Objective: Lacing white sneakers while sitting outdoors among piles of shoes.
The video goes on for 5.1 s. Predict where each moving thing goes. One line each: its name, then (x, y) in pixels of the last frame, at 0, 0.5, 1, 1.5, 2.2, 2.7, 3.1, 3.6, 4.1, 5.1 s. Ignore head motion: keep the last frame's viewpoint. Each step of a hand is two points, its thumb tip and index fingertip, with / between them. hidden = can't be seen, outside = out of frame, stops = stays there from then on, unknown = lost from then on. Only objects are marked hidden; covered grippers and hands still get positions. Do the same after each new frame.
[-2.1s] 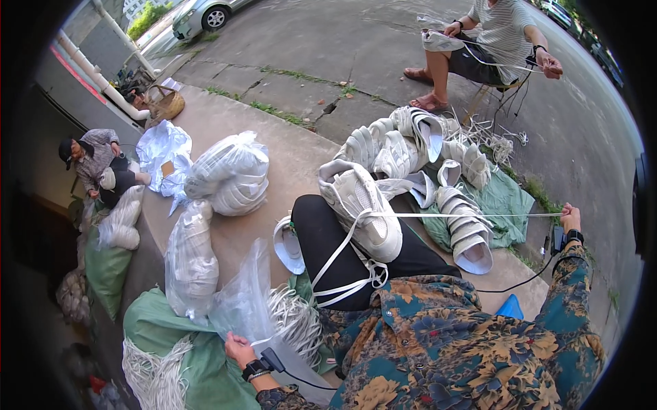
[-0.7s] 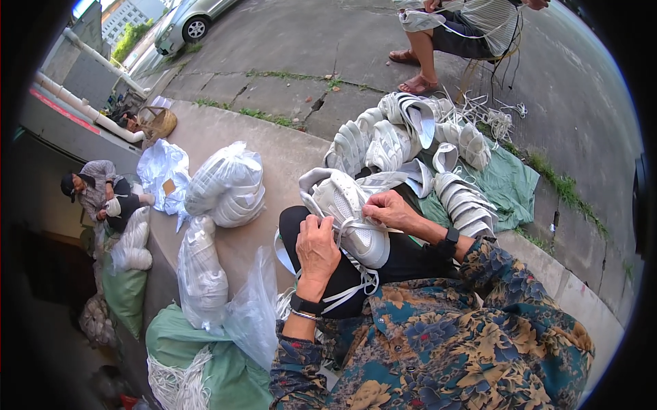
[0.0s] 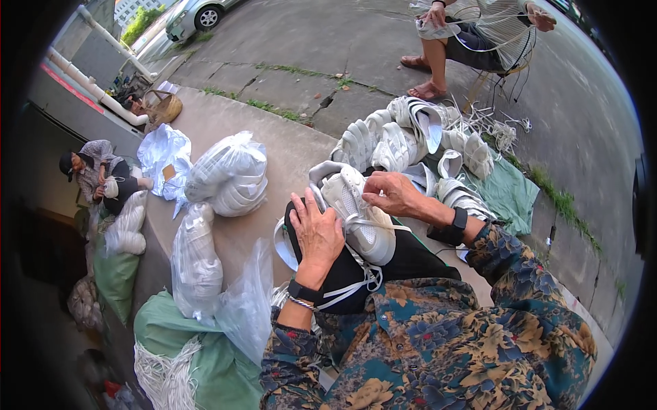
left hand: (337, 223)/(331, 216) (388, 239)/(386, 236) (353, 204)/(352, 203) (357, 210)/(356, 207) (274, 241)/(274, 244) (224, 279)/(228, 278) (221, 310)/(227, 312) (334, 244)/(330, 242) (336, 229)/(334, 228) (341, 222)/(338, 217)
right hand: (367, 200)/(370, 197) (371, 203)/(365, 196) (375, 202)/(367, 200) (372, 205)/(370, 199) (356, 180)/(360, 188) (390, 151)/(387, 159) (363, 207)/(360, 202) (372, 179)/(376, 173) (435, 122)/(438, 122) (364, 210)/(370, 202)

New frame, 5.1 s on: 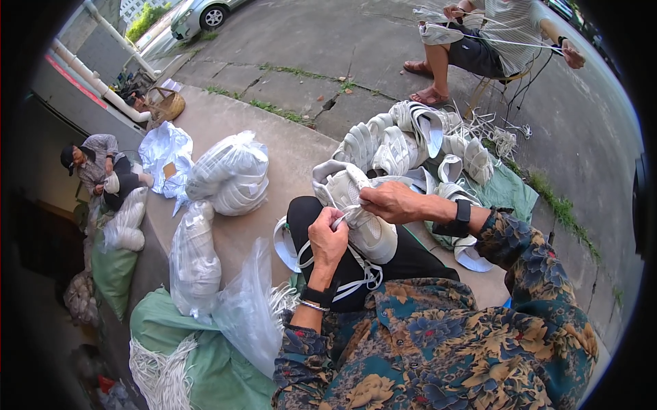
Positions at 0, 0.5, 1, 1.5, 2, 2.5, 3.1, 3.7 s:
left hand: (343, 221)/(340, 216) (354, 223)/(351, 221) (335, 222)/(333, 218) (291, 231)/(293, 238) (340, 226)/(340, 211) (297, 227)/(298, 218) (336, 225)/(342, 228) (334, 223)/(339, 228)
right hand: (366, 209)/(372, 201) (371, 209)/(365, 201) (378, 205)/(377, 199) (371, 209)/(367, 200) (365, 204)/(368, 194) (445, 112)/(446, 122) (558, 163)/(555, 160) (509, 165)/(507, 167)

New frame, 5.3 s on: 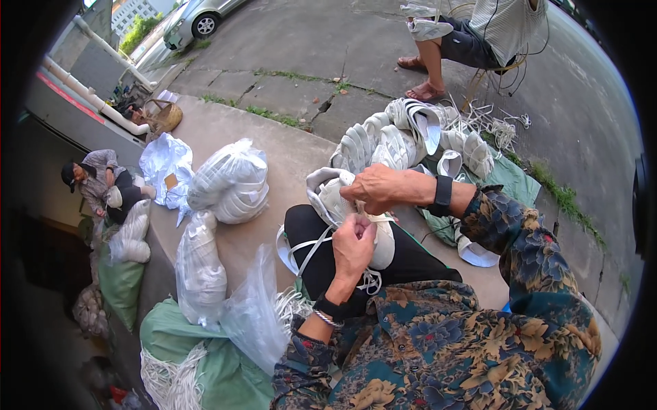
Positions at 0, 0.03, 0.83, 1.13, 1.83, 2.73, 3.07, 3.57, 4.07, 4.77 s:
white flat shoelace: (339, 230) (322, 240) (347, 220) (330, 229) (336, 216) (344, 217) (344, 215) (347, 211) (351, 208) (345, 215)
left hand: (375, 227)/(371, 227) (362, 219)/(359, 220) (326, 218)/(325, 220) (282, 250)/(283, 251) (280, 236)/(286, 237) (218, 286)/(222, 279) (354, 250)/(344, 243) (327, 225)/(326, 232) (339, 219)/(334, 211) (332, 227)/(331, 226)
right hand: (370, 202)/(358, 196) (370, 201)/(358, 196) (361, 209)/(351, 204) (339, 226)/(327, 220) (336, 254)/(344, 250) (355, 207)/(359, 202) (357, 192)/(360, 187) (387, 160)/(392, 157) (381, 197)/(381, 194) (364, 206)/(361, 201)

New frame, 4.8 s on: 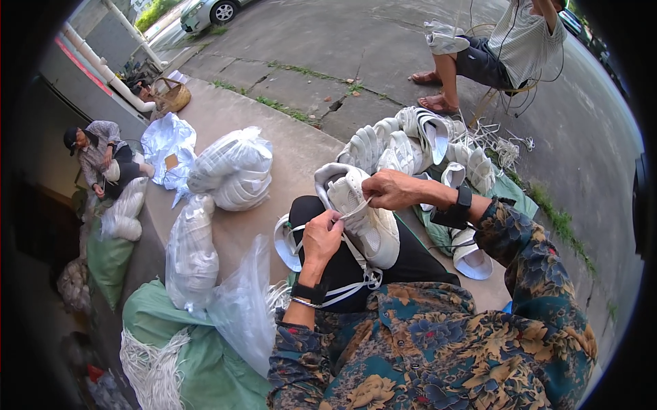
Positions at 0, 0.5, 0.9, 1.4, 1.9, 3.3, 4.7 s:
white flat shoelace: (354, 210) (355, 206) (358, 207) (363, 208) (362, 209) (360, 213) (344, 223)
left hand: (340, 220)/(338, 220) (293, 239)/(293, 245) (300, 220)/(297, 210) (332, 225)/(328, 219) (337, 224)/(337, 224) (330, 224)/(336, 228) (330, 217)/(333, 210)
right hand: (374, 203)/(372, 198) (374, 190)/(371, 189) (488, 84)/(480, 78) (553, 146)/(551, 143) (535, 175)/(535, 172) (503, 188)/(504, 185) (342, 210)/(339, 207)

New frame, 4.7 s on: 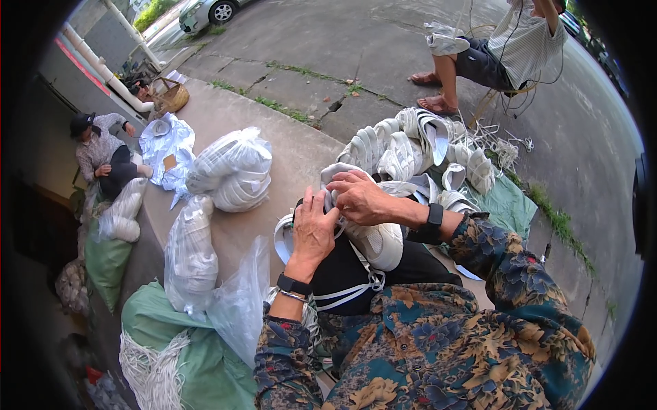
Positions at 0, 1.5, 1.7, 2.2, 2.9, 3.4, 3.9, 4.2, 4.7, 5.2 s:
white flat shoelace: (347, 225) (374, 216) (369, 216) (368, 217) (352, 221) (361, 220) (361, 221) (361, 223) (361, 223) (352, 217)
left hand: (333, 219)/(336, 213) (368, 216)/(367, 217) (359, 205)/(360, 203) (351, 211)/(350, 210) (335, 213)/(337, 215) (353, 216)/(347, 218) (348, 214)/(348, 211) (347, 215)/(346, 212) (348, 213)/(346, 211) (328, 223)/(328, 225)
right hand: (344, 212)/(341, 209) (381, 204)/(368, 197) (377, 204)/(367, 199) (369, 204)/(362, 199) (349, 214)/(347, 211) (369, 206)/(363, 197) (366, 203)/(363, 194) (360, 203)/(357, 192) (361, 205)/(356, 197) (353, 193)/(353, 193)

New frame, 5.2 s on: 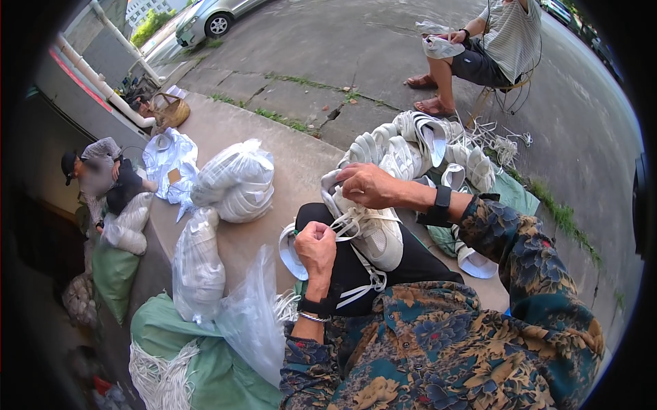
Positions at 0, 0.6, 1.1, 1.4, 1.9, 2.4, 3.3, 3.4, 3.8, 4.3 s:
left hand: (328, 228)/(328, 230) (362, 269)/(367, 261) (340, 217)/(338, 215) (343, 215)/(341, 213) (339, 214)/(335, 209) (343, 217)/(338, 214) (347, 216)/(344, 214) (348, 216)/(344, 214) (348, 215)/(344, 212) (337, 230)/(333, 225)
right hand: (351, 198)/(351, 198) (318, 276)/(317, 273) (355, 203)/(345, 188) (358, 202)/(346, 189) (358, 205)/(346, 191) (361, 203)/(347, 190) (360, 207)/(359, 203) (360, 209)/(363, 207) (358, 208)/(362, 205) (372, 169)/(371, 177)

